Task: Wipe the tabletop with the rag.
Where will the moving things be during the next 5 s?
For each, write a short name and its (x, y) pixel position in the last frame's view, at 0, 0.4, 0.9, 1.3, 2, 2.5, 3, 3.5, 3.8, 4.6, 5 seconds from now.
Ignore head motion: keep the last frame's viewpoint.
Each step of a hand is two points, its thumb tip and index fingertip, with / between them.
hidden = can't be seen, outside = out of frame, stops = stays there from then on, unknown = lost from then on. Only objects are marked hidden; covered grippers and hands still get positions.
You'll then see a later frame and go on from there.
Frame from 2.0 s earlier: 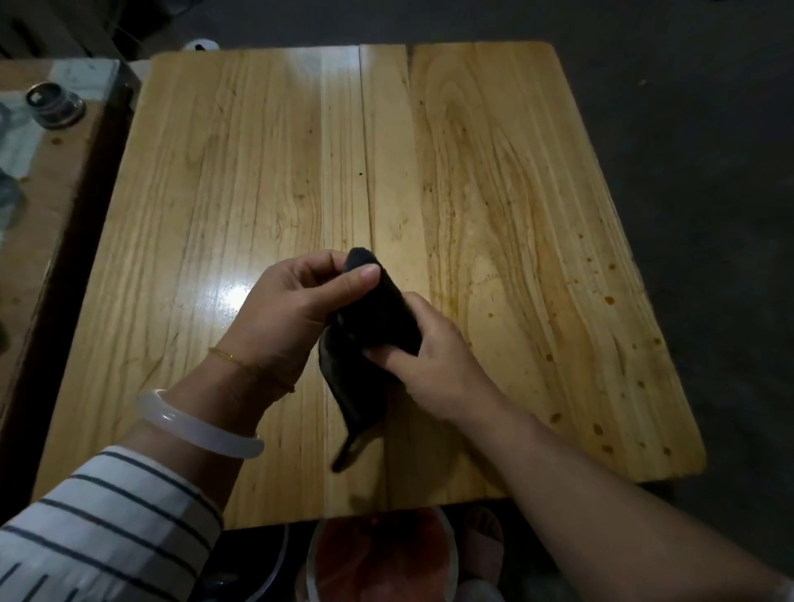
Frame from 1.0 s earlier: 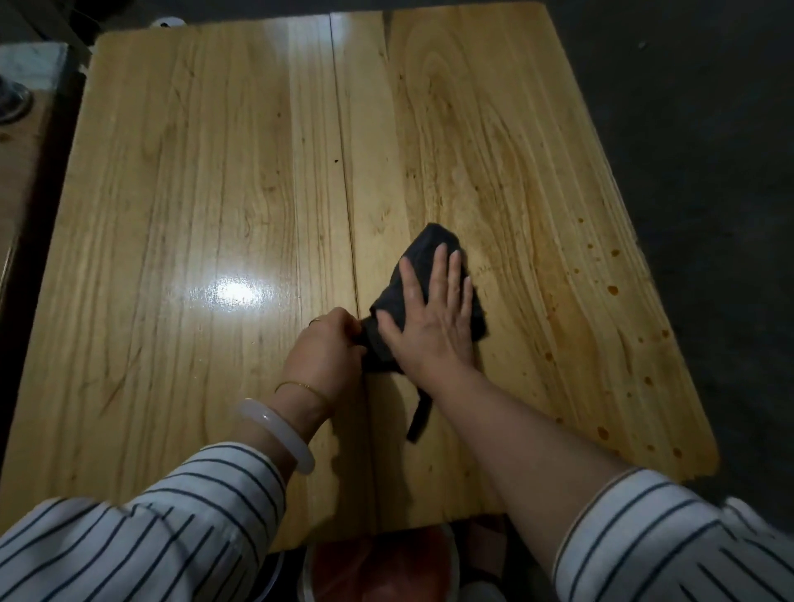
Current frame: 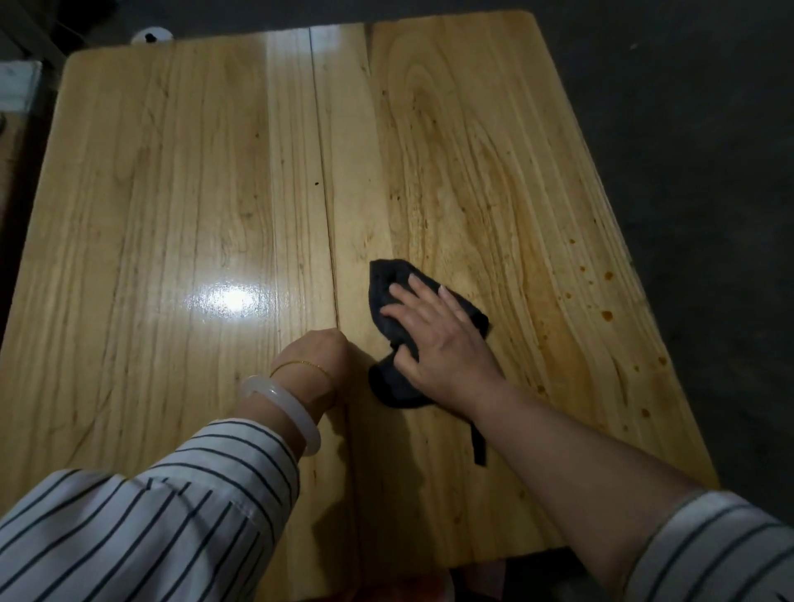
dark gray rag: (419, 329) (425, 271) (414, 403) (445, 313) (491, 355) (527, 291) (535, 354) (540, 294) (576, 267) (532, 325) (549, 262)
left hand: (338, 367)/(332, 351) (339, 378)/(331, 354) (339, 378)/(330, 361) (343, 384)/(334, 359) (344, 387)/(337, 371) (442, 335)/(452, 308) (494, 377)/(505, 349) (524, 301)/(524, 270) (559, 313)/(562, 250) (446, 332)/(441, 322) (441, 325)/(440, 321)
right hand: (401, 343)/(386, 308) (402, 278)/(396, 242) (388, 423)/(382, 376) (419, 317)/(415, 282) (463, 360)/(457, 316) (501, 289)/(509, 253) (512, 368)/(503, 310) (534, 305)/(514, 252) (557, 266)/(558, 223) (513, 327)/(510, 285) (532, 253)/(540, 220)

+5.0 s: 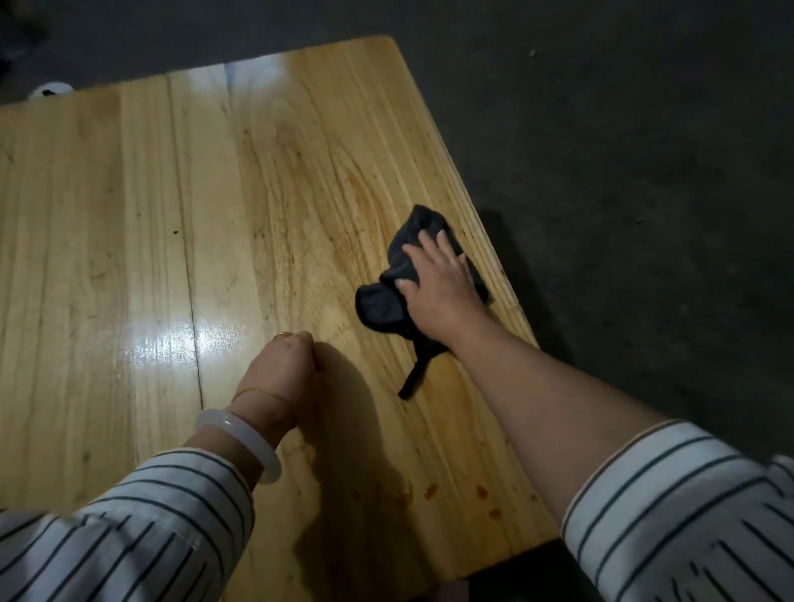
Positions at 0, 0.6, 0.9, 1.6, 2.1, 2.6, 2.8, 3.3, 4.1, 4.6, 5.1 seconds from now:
dark gray rag: (422, 279) (399, 342) (390, 342) (469, 322) (416, 377) (461, 320) (482, 336) (481, 422) (508, 424) (423, 462) (348, 466)
left hand: (313, 362)/(314, 357) (314, 361)/(312, 352) (310, 356)/(310, 348) (322, 369)/(316, 356) (317, 369)/(313, 359) (321, 390)/(314, 376) (321, 389)/(313, 374) (322, 408)/(320, 392) (318, 445)/(311, 431) (300, 456)/(309, 436) (258, 482)/(260, 474)
right hand: (400, 273)/(409, 238) (372, 344)/(382, 300) (365, 346)/(368, 304) (449, 314)/(463, 282) (398, 376)/(394, 341) (451, 314)/(448, 289) (477, 327)/(474, 300) (472, 423)/(465, 392) (506, 419)/(513, 388) (393, 457)/(419, 415) (351, 474)/(326, 444)

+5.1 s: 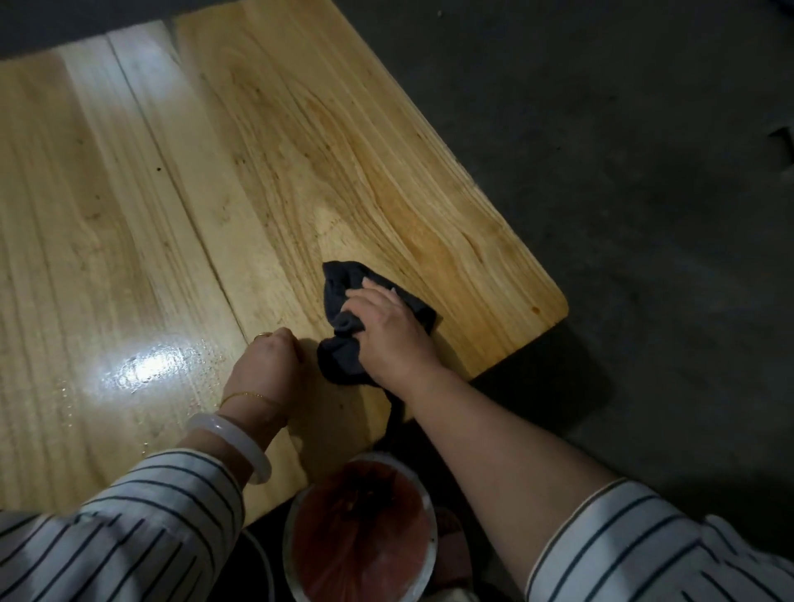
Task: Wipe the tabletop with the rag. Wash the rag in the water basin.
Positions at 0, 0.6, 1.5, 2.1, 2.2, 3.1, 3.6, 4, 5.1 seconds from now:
dark gray rag: (366, 323) (454, 294) (240, 318) (223, 391) (219, 394) outside outside outside outside
left hand: (294, 350)/(293, 348) (298, 354)/(293, 345) (223, 435)/(229, 419) (204, 468)/(203, 446) (196, 476)/(195, 453) outside outside outside outside
right hand: (370, 328)/(344, 309) (437, 297)/(434, 275) (237, 327)/(204, 313) (235, 406)/(186, 409) (231, 403)/(183, 405) outside outside (186, 580)/(175, 580) outside

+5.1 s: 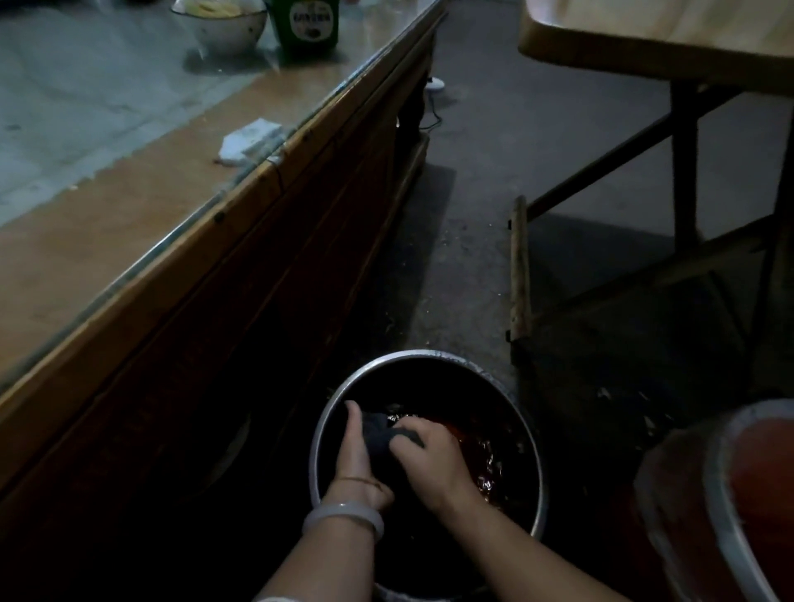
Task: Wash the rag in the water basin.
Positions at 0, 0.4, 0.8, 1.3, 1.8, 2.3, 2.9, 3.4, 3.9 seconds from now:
dark gray rag: (387, 441) (416, 450) (405, 455) (407, 443) (408, 467) (398, 451) (429, 483) (399, 465) (422, 451)
left hand: (364, 393)/(416, 418) (418, 442)/(406, 432) (411, 429)/(399, 466) (407, 426)/(413, 436) (404, 450)/(378, 443) (390, 434)/(410, 439) (381, 472)/(379, 440) (385, 413)/(413, 438) (418, 440)/(420, 448)
right hand: (388, 440)/(386, 453) (421, 439)/(437, 435) (419, 470)/(412, 451) (405, 412)/(414, 438) (408, 481)/(412, 457) (388, 417)/(404, 446) (451, 462)/(451, 477) (408, 457)/(404, 470) (430, 416)/(446, 418)

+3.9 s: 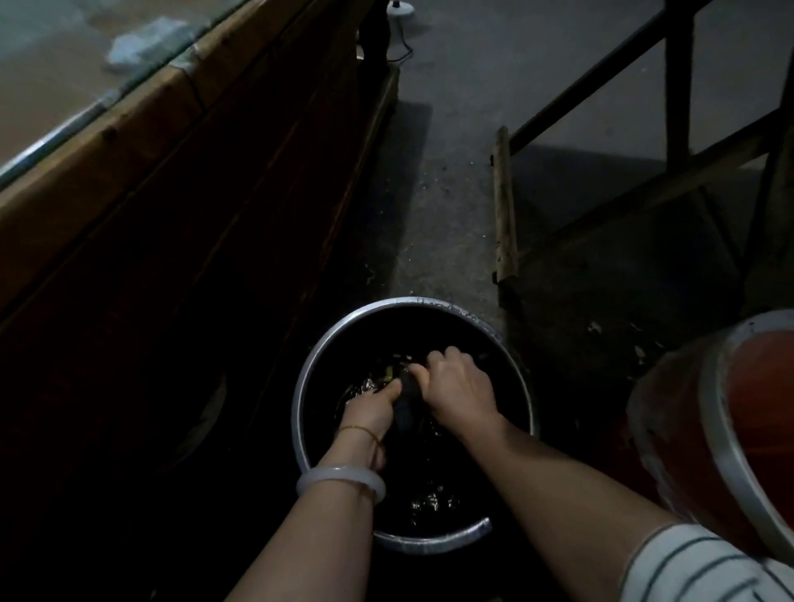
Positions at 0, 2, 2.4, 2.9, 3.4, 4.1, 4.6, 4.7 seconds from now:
dark gray rag: (408, 397) (390, 395) (402, 418) (384, 394) (401, 403) (392, 397) (416, 420) (413, 416)
left hand: (402, 387)/(406, 395) (387, 372)/(393, 387) (378, 417)/(363, 403) (382, 373)/(405, 385) (376, 414)/(361, 396) (395, 382)/(402, 394) (395, 422)/(370, 383) (411, 437)/(389, 377)
right hand: (414, 362)/(431, 363) (391, 372)/(398, 380) (407, 433)/(421, 388) (367, 382)/(382, 390) (413, 420)/(433, 379) (389, 368)/(405, 382) (441, 425)/(445, 403) (425, 424)/(429, 406)

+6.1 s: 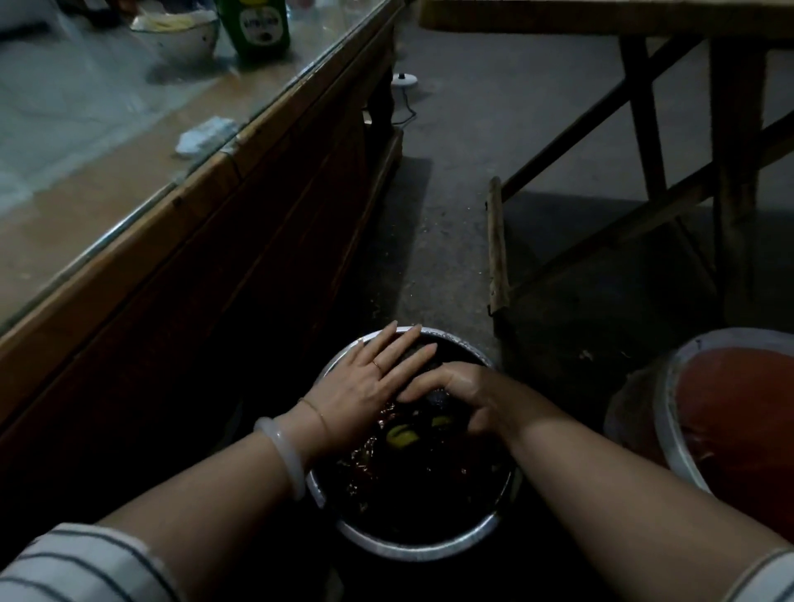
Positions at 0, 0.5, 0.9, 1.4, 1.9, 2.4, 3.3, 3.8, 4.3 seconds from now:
dark gray rag: (434, 412) (413, 394) (406, 404) (412, 380) (404, 405) (398, 409) (442, 430) (404, 415) (407, 424)
left hand: (399, 407)/(428, 343) (406, 407)/(409, 371) (412, 440)/(409, 411) (393, 388)/(410, 352) (392, 384)/(400, 375) (388, 432)/(389, 431) (405, 414)/(418, 368) (393, 431)/(395, 419) (397, 461)/(416, 461)
right hand: (399, 407)/(382, 408) (411, 417)/(407, 402) (400, 433)/(397, 370) (456, 339)/(406, 373) (380, 438)/(375, 421) (408, 416)/(391, 384) (405, 425)/(399, 427) (403, 437)/(406, 419) (398, 431)/(387, 385)

